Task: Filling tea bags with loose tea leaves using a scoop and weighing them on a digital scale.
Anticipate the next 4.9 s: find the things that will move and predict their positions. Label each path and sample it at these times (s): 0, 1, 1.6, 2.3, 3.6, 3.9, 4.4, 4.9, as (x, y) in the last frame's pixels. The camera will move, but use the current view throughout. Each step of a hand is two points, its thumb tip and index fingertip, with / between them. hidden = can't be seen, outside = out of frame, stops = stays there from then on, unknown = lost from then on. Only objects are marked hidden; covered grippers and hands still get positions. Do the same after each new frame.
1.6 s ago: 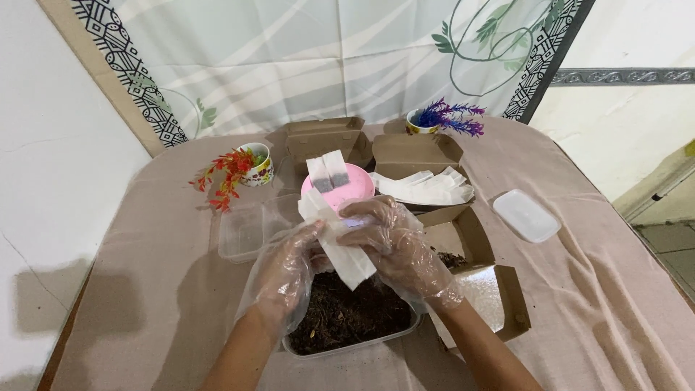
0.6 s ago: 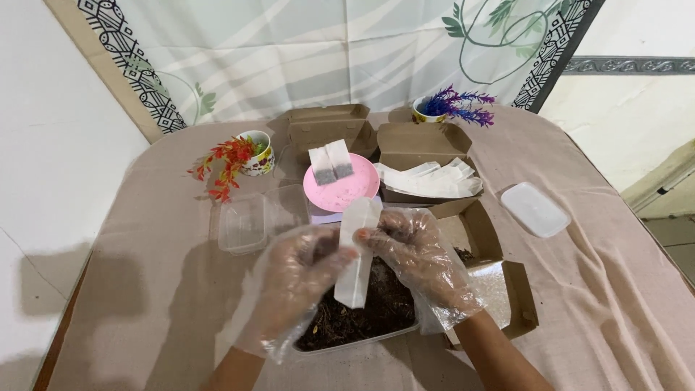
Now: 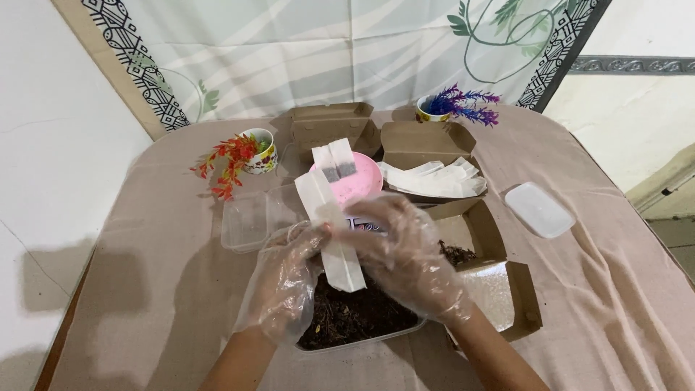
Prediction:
white paper tea bag: (330, 231) (355, 235) (351, 244) (358, 266) (348, 229) stops
left hand: (313, 268)/(329, 228) (346, 247)/(356, 238) (346, 237)/(354, 239) (354, 234)/(346, 250) (350, 246)/(345, 232) (351, 242)/(348, 240) (350, 247)/(348, 235) (349, 245)/(349, 232)
right hand: (350, 246)/(341, 226) (354, 233)/(362, 233) (351, 242)/(365, 228) (364, 252)/(357, 238) (356, 240)/(353, 239) (352, 247)/(355, 246) (349, 245)/(349, 243) (356, 247)/(356, 246)

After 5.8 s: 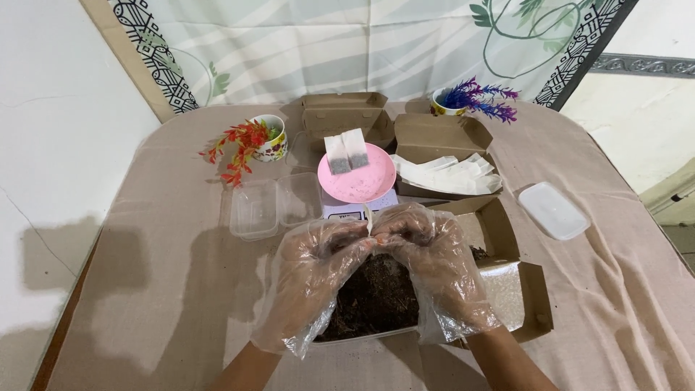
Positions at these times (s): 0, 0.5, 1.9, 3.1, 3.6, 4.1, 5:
white paper tea bag: (369, 224) (368, 226) (368, 224) (368, 242) (362, 235) (368, 235) (376, 230)
left hand: (372, 244)/(369, 231) (364, 237)/(365, 231) (364, 239)/(369, 230) (340, 242)/(331, 246) (361, 235)/(355, 240) (368, 245)/(377, 240) (359, 238)/(359, 243)
right hand: (373, 237)/(373, 239) (369, 239)/(374, 238) (372, 236)/(373, 239) (401, 236)/(404, 231) (372, 235)/(374, 227) (386, 229)/(390, 233) (379, 246)/(375, 242)

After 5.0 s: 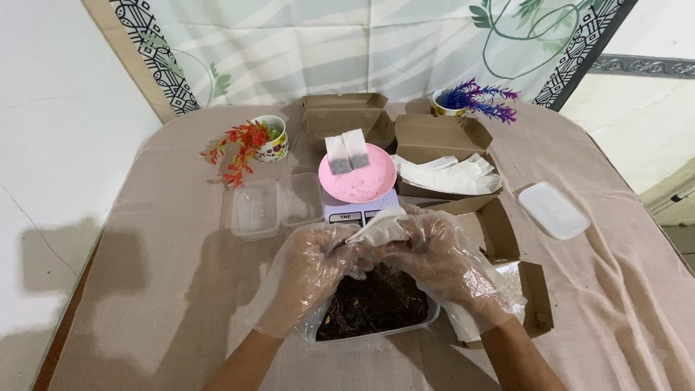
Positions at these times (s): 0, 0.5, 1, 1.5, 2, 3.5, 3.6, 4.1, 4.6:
white paper tea bag: (378, 229) (375, 225) (346, 208) (339, 203) stops
left hand: (361, 237)/(361, 242) (355, 231)/(370, 231) (340, 204)/(343, 202) (328, 200)/(333, 204) (327, 201)/(327, 206) (331, 200)/(336, 206) stops
right hand: (381, 245)/(377, 241) (376, 233)/(383, 227) (393, 273)/(400, 266) (394, 267)/(393, 272) (398, 282)/(395, 285) (388, 272)/(379, 263) (394, 265)/(384, 261) (394, 273)/(384, 270) (386, 261)/(379, 256)

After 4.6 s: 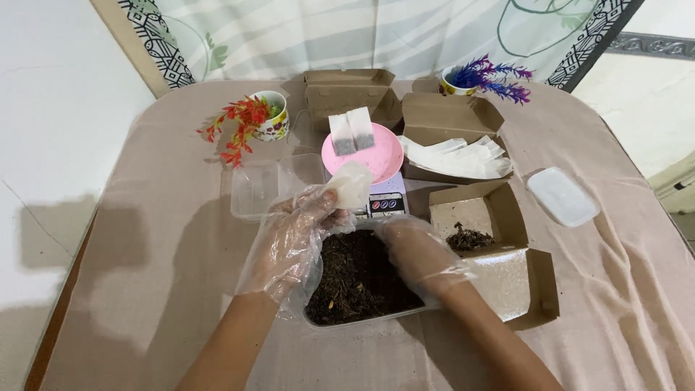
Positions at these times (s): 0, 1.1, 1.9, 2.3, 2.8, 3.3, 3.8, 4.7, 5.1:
white paper tea bag: (349, 188) (350, 190) (349, 189) (349, 189) (350, 192) (363, 210) (371, 226) (379, 235) (372, 228)
left hand: (338, 183)/(341, 193) (340, 188)/(343, 199) (342, 182)/(346, 196) (338, 185)/(343, 199) (342, 192)/(348, 205) (350, 206)/(354, 222) (358, 212)/(353, 222) (367, 222)/(363, 232) (355, 220)/(360, 224)
right hand: (390, 248)/(383, 242) (391, 287)/(380, 253) (403, 248)/(394, 253) (402, 265)/(394, 268) (391, 287)/(384, 259) (387, 264)/(374, 259) (401, 233)/(397, 224) (404, 248)/(395, 239) (413, 240)/(404, 238)

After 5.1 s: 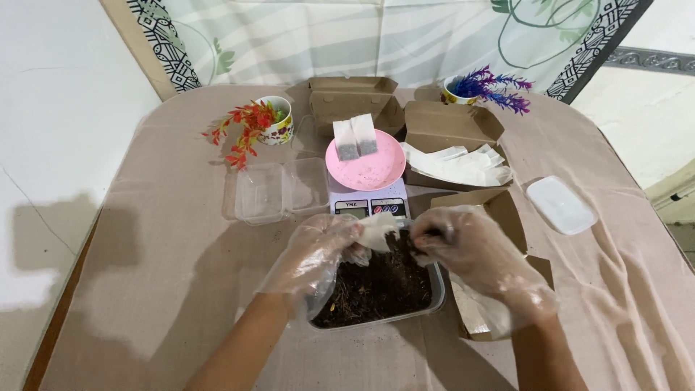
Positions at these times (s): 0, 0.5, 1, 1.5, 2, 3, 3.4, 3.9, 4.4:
white paper tea bag: (376, 231) (361, 213) (360, 212) (359, 209) (360, 210) (367, 222) (382, 235) (386, 239) (376, 230)
left hand: (360, 223)/(364, 227) (353, 213)/(355, 219) (343, 217)/(352, 219) (341, 214)/(350, 218) (344, 213)/(354, 219) (346, 213)/(353, 219) (359, 223)/(368, 230) (374, 225)/(376, 241) (360, 223)/(368, 231)
right hand: (416, 243)/(408, 241) (395, 271)/(385, 264) (384, 279)/(373, 264) (392, 271)/(384, 270) (409, 267)/(390, 269) (403, 259)/(389, 253) (406, 244)/(396, 233) (412, 248)/(398, 240) (418, 252)/(398, 249)

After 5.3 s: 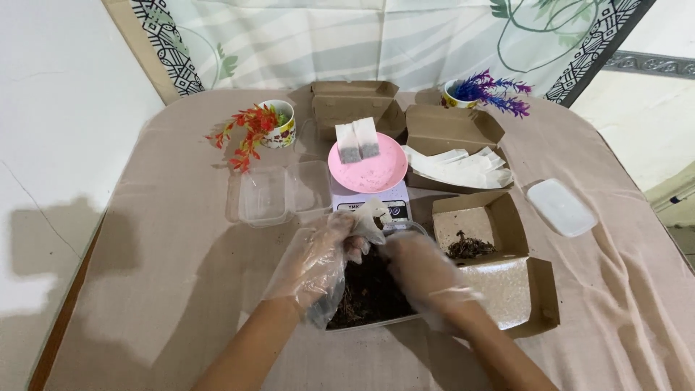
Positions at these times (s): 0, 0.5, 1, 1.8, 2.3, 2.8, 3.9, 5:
white paper tea bag: (369, 220) (385, 235) (388, 237) (387, 228) (399, 230) (397, 223) (378, 233) (366, 238)
left hand: (358, 218)/(360, 225) (371, 225)/(374, 231) (374, 230)/(379, 237) (368, 231)/(377, 228) (384, 253)/(387, 238) (385, 239)/(384, 233) (397, 223)/(385, 235) (372, 214)/(365, 222)
right hand: (391, 271)/(391, 256) (409, 241)/(405, 229) (416, 239)/(408, 229) (388, 238)/(387, 227) (397, 230)/(398, 225) (401, 234)/(393, 221) (368, 259)/(371, 245) (388, 260)/(382, 268)

